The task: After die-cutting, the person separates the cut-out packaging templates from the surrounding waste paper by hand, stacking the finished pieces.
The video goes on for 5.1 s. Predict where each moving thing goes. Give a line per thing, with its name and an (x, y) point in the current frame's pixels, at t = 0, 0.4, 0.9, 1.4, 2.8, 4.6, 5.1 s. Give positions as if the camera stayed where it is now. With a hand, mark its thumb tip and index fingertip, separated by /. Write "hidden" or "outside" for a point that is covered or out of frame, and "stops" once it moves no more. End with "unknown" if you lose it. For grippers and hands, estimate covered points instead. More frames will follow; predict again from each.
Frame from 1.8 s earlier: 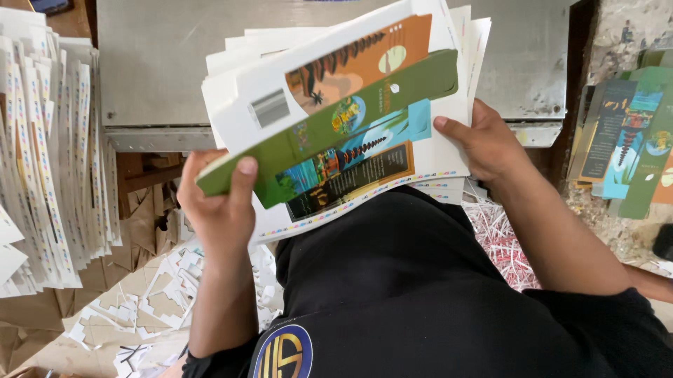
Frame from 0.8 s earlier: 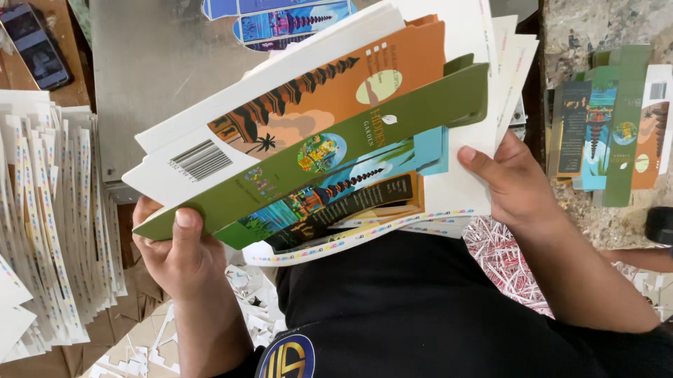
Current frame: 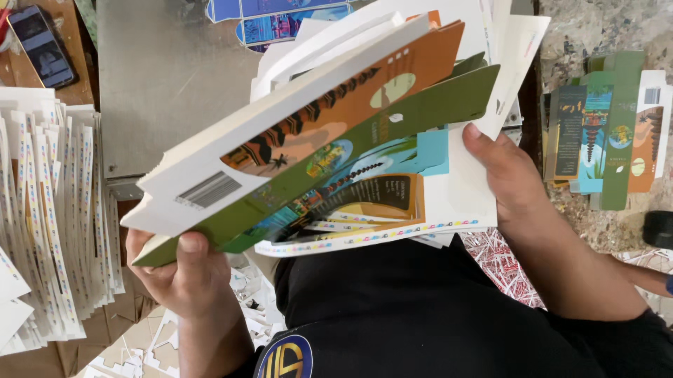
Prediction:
stack of colourful box templates: (321, 155) (203, 128) (33, 123) (131, 101) (330, 87) hidden hidden
bunch of white waste paper frames: (405, 152) (394, 173) (491, 225) (561, 262) (461, 237) hidden hidden
left hand: (192, 246)/(169, 223) (82, 267)/(63, 216) outside (140, 140)/(146, 127) (260, 129)/(247, 117) outside/(11, 360) outside
right hand: (471, 136)/(451, 119) (466, 139)/(444, 132) unknown

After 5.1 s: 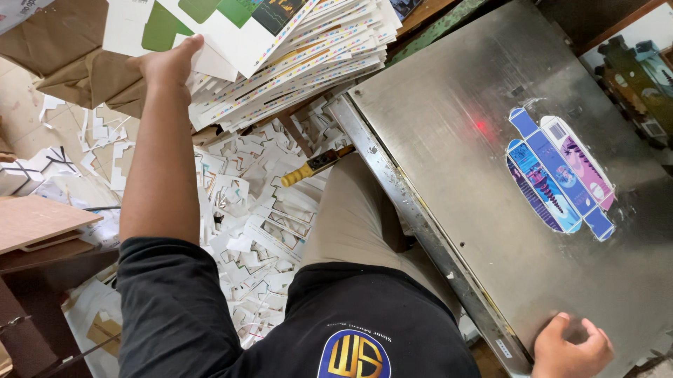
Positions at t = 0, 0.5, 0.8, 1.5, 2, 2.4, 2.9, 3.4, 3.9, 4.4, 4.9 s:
stack of printed box template sheets: (205, 26) (243, 26) (271, 30) (339, 125) (465, 187) (541, 216) (593, 230) (579, 250) (584, 242) (590, 250) (518, 319)
left hand: (203, 41)/(145, 65) (249, 76)/(250, 77) (282, 94)/(287, 92) (287, 222)/(296, 205) (328, 235)/(343, 212) (408, 209)/(437, 186) (464, 176)/(490, 144) (458, 185)/(473, 140) (498, 187)/(500, 147) (498, 182)/(499, 152) (467, 235)/(442, 238)
right hand: (569, 322)/(585, 328) (571, 322)/(579, 325) (548, 300)/(560, 297) (424, 116)/(416, 112) outside/(617, 198) (611, 337)/(615, 304) (600, 321)/(629, 303) (641, 355)/(669, 307) (665, 308)/outside (648, 321)/(669, 305) outside

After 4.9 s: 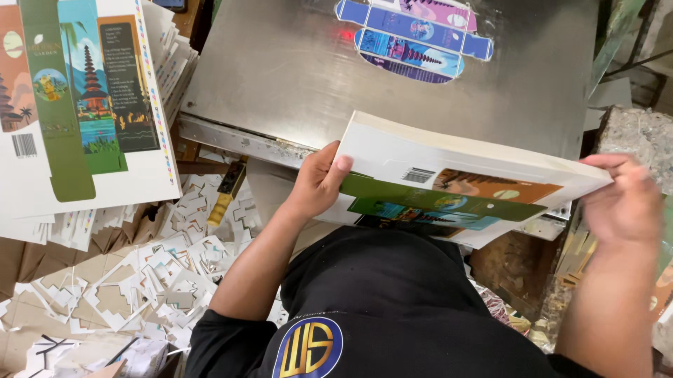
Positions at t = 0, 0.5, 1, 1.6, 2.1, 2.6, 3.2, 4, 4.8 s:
stack of printed box template sheets: (447, 191) (451, 200) (450, 205) (456, 208) (445, 195) (436, 184) (429, 186) (424, 186) (333, 146)
bunch of white waste paper frames: hidden hidden hidden (437, 171) (453, 161) (442, 165) (431, 164) (412, 157) (391, 170)
left hand: (347, 162)/(339, 178) (358, 164)/(364, 191) (367, 174)/(366, 193) (380, 187)/(351, 150) (427, 178)/(415, 146) (425, 173)/(404, 154) (415, 184)/(388, 155) (439, 201)/(406, 165) (274, 170)/(233, 143)
right hand: (635, 174)/(593, 168) (457, 166)/(490, 184) (452, 171)/(470, 194) (442, 166)/(448, 178) (584, 187)/(559, 171) (546, 166)/(541, 154) (525, 182)/(515, 162) (524, 163)/(483, 173) (475, 182)/(458, 178)

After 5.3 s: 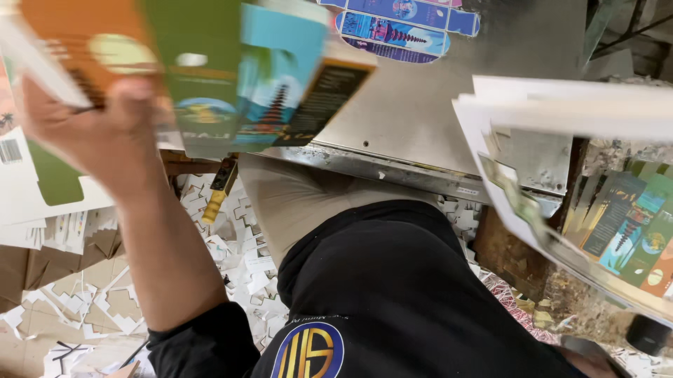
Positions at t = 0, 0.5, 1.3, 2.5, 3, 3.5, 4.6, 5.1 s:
stack of printed box template sheets: (200, 73) (389, 85) (449, 150) (637, 233) hidden hidden (610, 212) (610, 212)
bunch of white waste paper frames: (490, 258) (583, 339) (506, 263) hidden hidden hidden hidden hidden
thick stack of printed box template sheets: hidden hidden hidden hidden (49, 154) (24, 181) outside (25, 146)
left hand: (139, 87)/(111, 83) (374, 94)/(308, 61) (407, 172)/(360, 120) (273, 138)/(251, 124) (113, 196)/(124, 186) (32, 201)/outside (6, 208)/(0, 234) (81, 183)/(93, 179)

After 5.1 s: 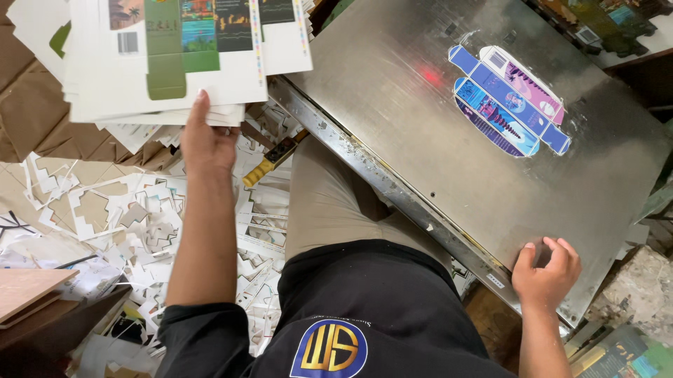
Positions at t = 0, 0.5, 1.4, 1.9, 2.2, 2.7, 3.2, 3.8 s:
thick stack of printed box template sheets: (179, 42) (204, 53) (327, 140) (458, 164) (492, 189) (524, 152) (526, 220) (540, 169)
left hand: (202, 98)/(206, 98) (219, 114)/(230, 104) (229, 224)/(236, 204) (333, 177)/(348, 145) (356, 213)/(381, 172) (405, 133)/(412, 117) (408, 183)/(421, 121) (388, 123)/(401, 98)
right hand: (534, 252)/(547, 246) (521, 238)/(533, 230) (506, 118)/(464, 123) (663, 225)/(596, 170) (600, 296)/(599, 262) (598, 235)/(634, 201) (612, 247)/(635, 210) (633, 242)/(649, 201)

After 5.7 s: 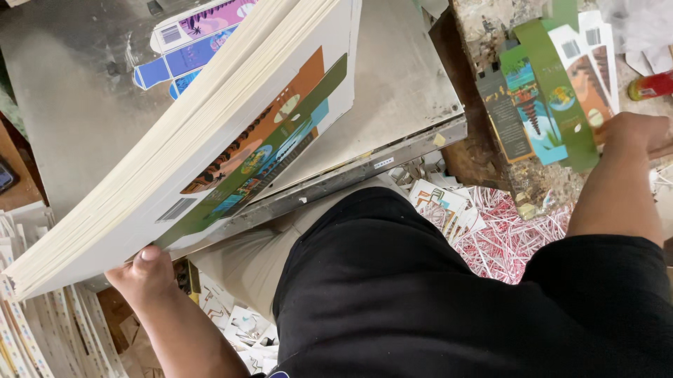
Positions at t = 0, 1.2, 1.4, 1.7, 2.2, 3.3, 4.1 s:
thick stack of printed box template sheets: (226, 142) (228, 139) (229, 134) (242, 135) (222, 163) (209, 188) (224, 142)
single colourful box template: (557, 94) (535, 112) (535, 112) (535, 112) hidden hidden hidden
left hand: (150, 256)/(116, 229) (158, 238)/(74, 225) (131, 254)/(78, 232) (134, 267)/(95, 259) (147, 263)/(128, 242) (143, 256)/(157, 258) (124, 256)/(83, 239)
right hand: (618, 135)/(617, 138) (331, 86)/(322, 27) (336, 75)/(325, 32) (342, 80)/(333, 54) (305, 99)/(306, 62) unknown

